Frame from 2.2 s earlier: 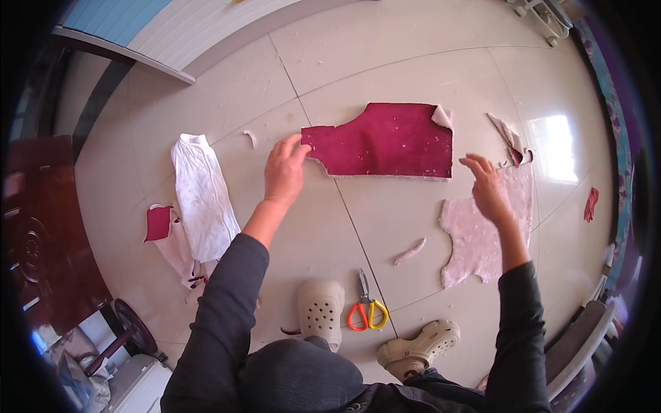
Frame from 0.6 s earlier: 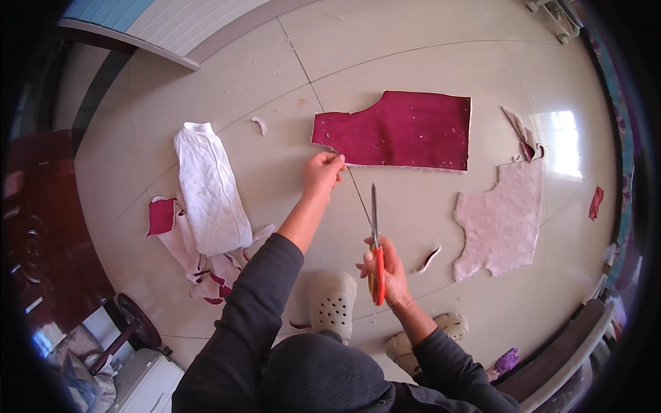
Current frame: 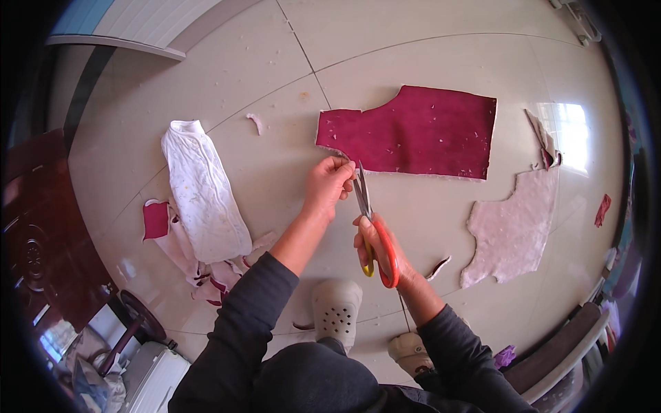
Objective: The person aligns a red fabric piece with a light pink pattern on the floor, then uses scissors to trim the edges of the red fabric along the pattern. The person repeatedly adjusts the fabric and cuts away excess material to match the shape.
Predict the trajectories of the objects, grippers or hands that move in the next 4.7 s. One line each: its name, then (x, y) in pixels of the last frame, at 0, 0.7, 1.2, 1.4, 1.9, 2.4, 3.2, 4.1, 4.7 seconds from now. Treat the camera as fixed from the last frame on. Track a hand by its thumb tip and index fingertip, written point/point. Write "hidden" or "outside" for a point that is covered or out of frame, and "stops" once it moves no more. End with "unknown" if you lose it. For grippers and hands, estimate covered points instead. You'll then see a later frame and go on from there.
scissors with orange and yellow handles: (371, 220) (368, 200) (367, 196) (367, 195) (366, 195) (368, 194) (366, 183) (359, 163) (355, 160)
right hand: (363, 217)/(357, 228) (359, 198)/(355, 211) (359, 194)/(357, 209) (358, 196)/(362, 209) (355, 195)/(364, 207) (360, 195)/(370, 208) (362, 186)/(375, 195) (367, 173)/(384, 172) (367, 172)/(385, 173)

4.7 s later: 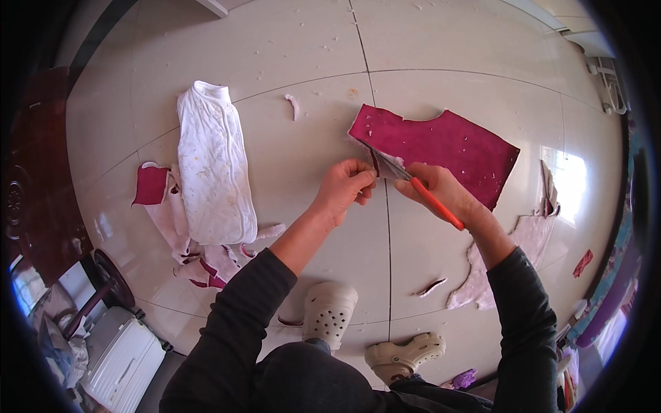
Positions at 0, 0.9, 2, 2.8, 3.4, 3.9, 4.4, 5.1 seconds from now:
scissors with orange and yellow handles: (410, 179) (405, 171) (400, 168) (412, 206) (446, 221) (433, 229) (405, 232) (392, 241)
thin curved fabric strip: (375, 163) (370, 160) hidden (282, 126) (271, 105) stops
right hand: (399, 186)/(411, 190) (393, 177)/(412, 181) (386, 174)/(407, 177) (402, 213)/(414, 213) (443, 216)/(434, 226) (429, 228)/(421, 236) (397, 232)/(394, 240) (382, 242)/(382, 248)

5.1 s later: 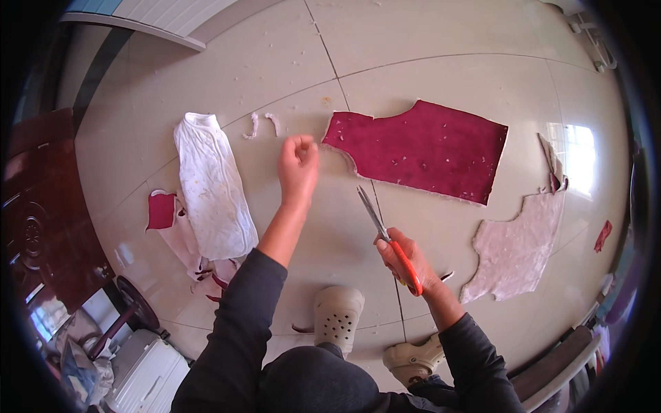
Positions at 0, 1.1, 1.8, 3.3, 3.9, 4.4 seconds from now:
red fleece-lined fabric piece: (417, 148) (417, 148) (427, 149) (437, 176) (457, 213) (438, 139)
scissors with orange and yellow handles: (388, 240) (395, 245) (387, 241) (474, 213) (529, 157) (476, 211)
left hand: (317, 143)/(317, 140) (326, 156)/(329, 155) (356, 162)/(351, 160) (342, 140)/(359, 124) (368, 206)/(368, 209) (373, 192)/(370, 179)
right hand: (377, 242)/(381, 248) (385, 245)/(389, 255) (378, 241)/(376, 249) (472, 224)/(478, 203) (530, 168)/(531, 153) (472, 219)/(479, 205)

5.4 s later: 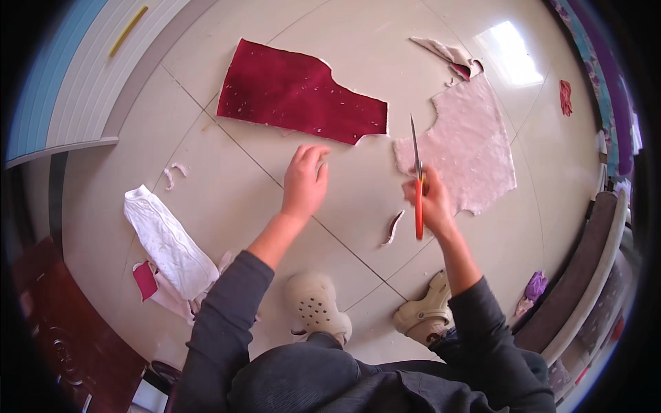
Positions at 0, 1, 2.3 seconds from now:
red fleece-lined fabric piece: (296, 96) (296, 96) (293, 162)
scissors with orange and yellow handles: (418, 176) (369, 237) (405, 190)
left hand: (328, 165)/(329, 152) (279, 162)/(275, 158) (321, 158)/(320, 138)
right hand: (407, 186)/(411, 171) (358, 243)/(357, 243) (395, 191)/(394, 197)

